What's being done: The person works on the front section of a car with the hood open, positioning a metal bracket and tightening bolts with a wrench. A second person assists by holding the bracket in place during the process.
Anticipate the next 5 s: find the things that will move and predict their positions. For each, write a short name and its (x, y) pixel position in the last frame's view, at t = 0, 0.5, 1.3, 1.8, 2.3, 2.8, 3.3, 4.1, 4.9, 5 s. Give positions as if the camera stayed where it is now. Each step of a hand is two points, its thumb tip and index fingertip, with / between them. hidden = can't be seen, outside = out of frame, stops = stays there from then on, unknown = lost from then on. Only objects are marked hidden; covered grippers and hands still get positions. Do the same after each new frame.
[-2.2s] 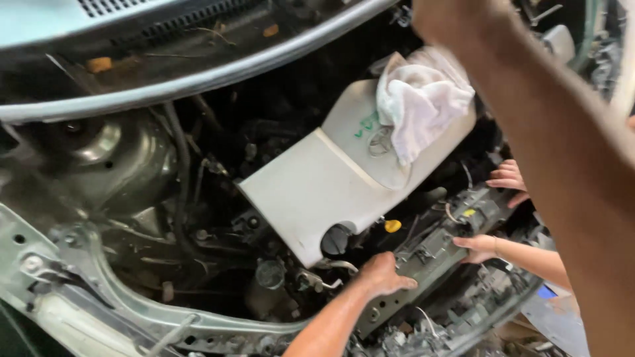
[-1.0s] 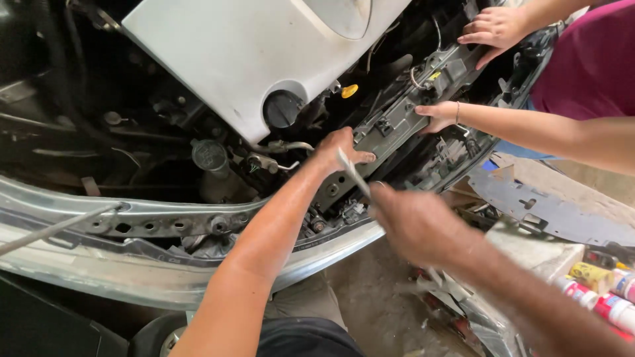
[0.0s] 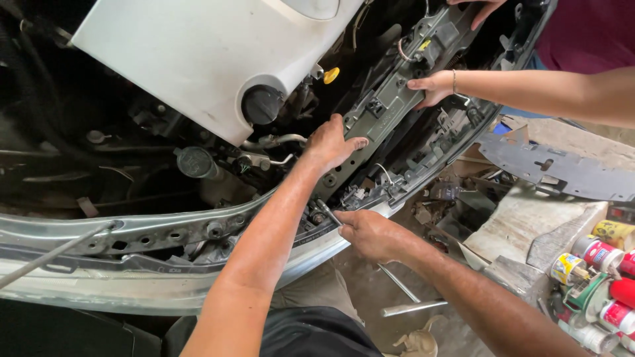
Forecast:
metal T-handle socket wrench: (377, 262) (371, 253) (380, 253) (383, 250) (378, 250) (360, 250) (338, 256) (323, 251) (338, 221) (339, 222)
left hand: (366, 143)/(338, 126) (363, 144)/(337, 127) (323, 202)/(326, 197) (334, 211)/(331, 205) (329, 199)/(328, 187) (346, 163)/(329, 155) (351, 148)/(343, 145) (353, 146)/(343, 140) (356, 151)/(345, 144) (356, 150)/(346, 143)
right hand: (342, 229)/(333, 214) (338, 221)/(329, 209) (346, 215)/(332, 209) (353, 200)/(346, 216) (384, 258)/(384, 242) (369, 275)/(370, 257) (350, 290)/(347, 263) (330, 285)/(316, 267) (368, 275)/(335, 270) (370, 280)/(339, 274)

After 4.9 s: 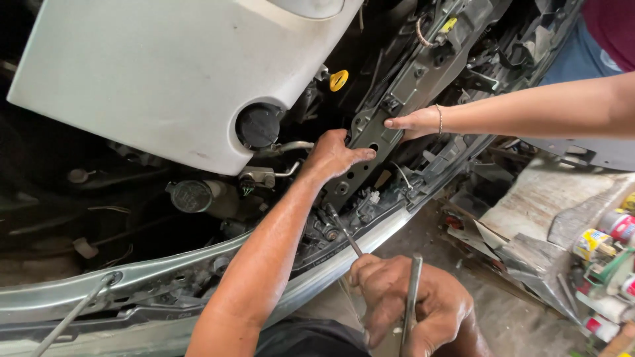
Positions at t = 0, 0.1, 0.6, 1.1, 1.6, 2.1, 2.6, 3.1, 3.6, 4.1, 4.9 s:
metal T-handle socket wrench: (375, 275) (376, 275) (382, 266) (376, 283) (404, 261) (400, 273) (398, 259) (395, 276) (411, 264) (403, 270) (392, 264)
right hand: (420, 353)/(376, 333) outside/(382, 338) (412, 325)/(407, 273) (384, 312)/(393, 307) (441, 297)/(453, 289) (437, 303)/(404, 275) (449, 294)/(435, 258) (413, 299)/(433, 290) (450, 284)/(461, 270) (432, 294)/(406, 266) (411, 289)/(400, 265)

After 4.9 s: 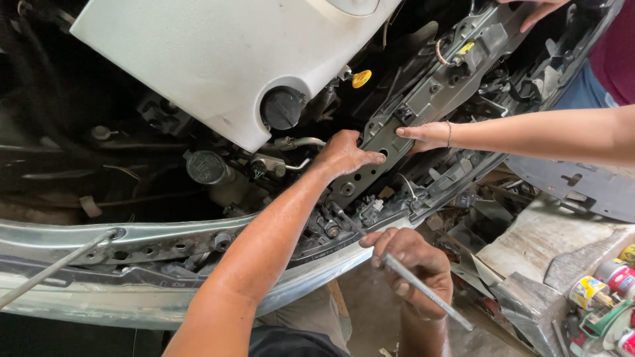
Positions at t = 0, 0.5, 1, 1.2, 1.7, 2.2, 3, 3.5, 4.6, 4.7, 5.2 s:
metal T-handle socket wrench: (389, 258) (382, 267) (387, 262) (378, 266) (382, 261) (392, 247) (394, 266) (389, 264) (389, 259) (388, 257) (403, 259)
right hand: (406, 285)/(398, 259) (362, 267)/(362, 254) (372, 259)/(372, 247) (364, 262)/(364, 251) (392, 295)/(382, 269) (435, 294)/(420, 281) (431, 305)/(426, 278) (426, 293)/(390, 285) (461, 312)/(386, 269) (437, 314)/(387, 267) (445, 281)/(437, 265)

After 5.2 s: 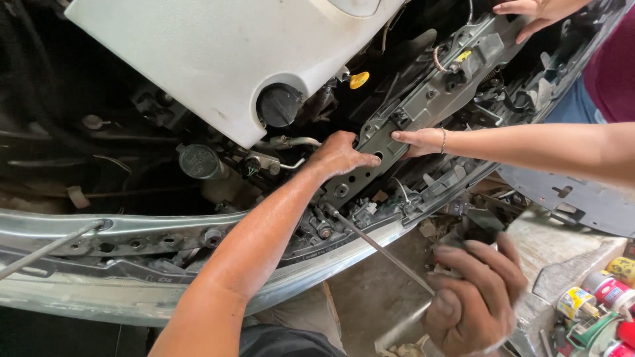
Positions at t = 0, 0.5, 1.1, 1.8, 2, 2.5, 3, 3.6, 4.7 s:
metal T-handle socket wrench: (399, 265) (397, 261) (384, 260) (395, 249) (394, 260) (403, 262) (395, 262) (386, 257) (358, 262)
right hand: (441, 288)/(433, 272) (410, 293)/(422, 270) (446, 314)/(407, 309) (435, 285)/(438, 271) (405, 273)/(418, 273) (437, 294)/(442, 270) (412, 284)/(385, 274) (438, 293)/(422, 246) (363, 336)/(347, 290)

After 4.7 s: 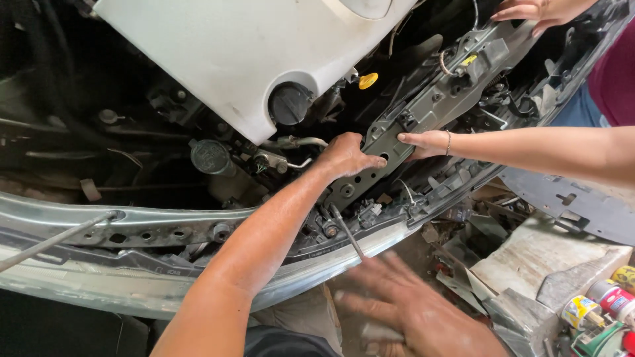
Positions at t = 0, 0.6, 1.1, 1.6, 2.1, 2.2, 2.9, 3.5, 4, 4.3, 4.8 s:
metal T-handle socket wrench: (363, 260) (403, 267) (408, 281) (409, 311) (398, 293) (414, 302) (418, 335) (409, 322) (410, 324) (416, 329) (432, 351)
left hand: (383, 166)/(371, 151) (385, 164)/(361, 140) (411, 271)/(395, 265) (412, 254)/(383, 259) (409, 251)/(384, 256) (409, 261)/(390, 260) (420, 280)/(402, 275) (409, 268)/(395, 264) (406, 267)/(392, 263) (436, 320)/(421, 301) (448, 308)/(421, 299)
right hand: (368, 332)/(352, 287) (426, 263)/(389, 259) (431, 288)/(406, 266) outside/(433, 353) (421, 336)/(420, 330) (433, 333)/(420, 324) outside outside/(439, 346) outside (430, 348)/outside outside

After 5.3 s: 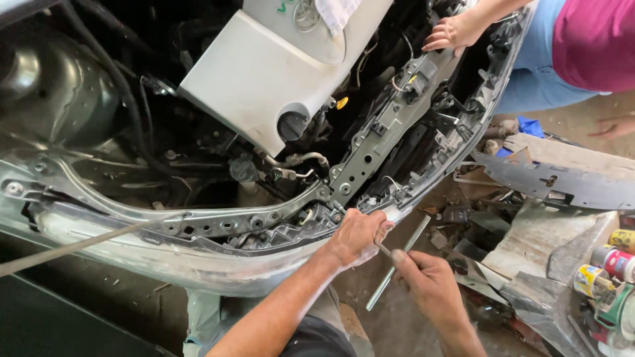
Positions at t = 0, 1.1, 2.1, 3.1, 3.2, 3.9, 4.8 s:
metal T-handle socket wrench: (383, 249) (374, 239) (379, 243) (358, 232) (355, 239) (347, 217) (356, 221)
left hand: (392, 224)/(381, 228) (376, 212)/(367, 218) (369, 242)/(364, 219) (375, 216)/(358, 228) (373, 213)/(356, 225) (337, 185)/(333, 153) (367, 171)/(333, 130)
right hand: (397, 258)/(400, 279) (397, 257)/(401, 228) (392, 245)/(400, 259) (367, 245)/(360, 231) (364, 249)/(354, 237) (348, 234)/(334, 225) (339, 240)/(339, 221)

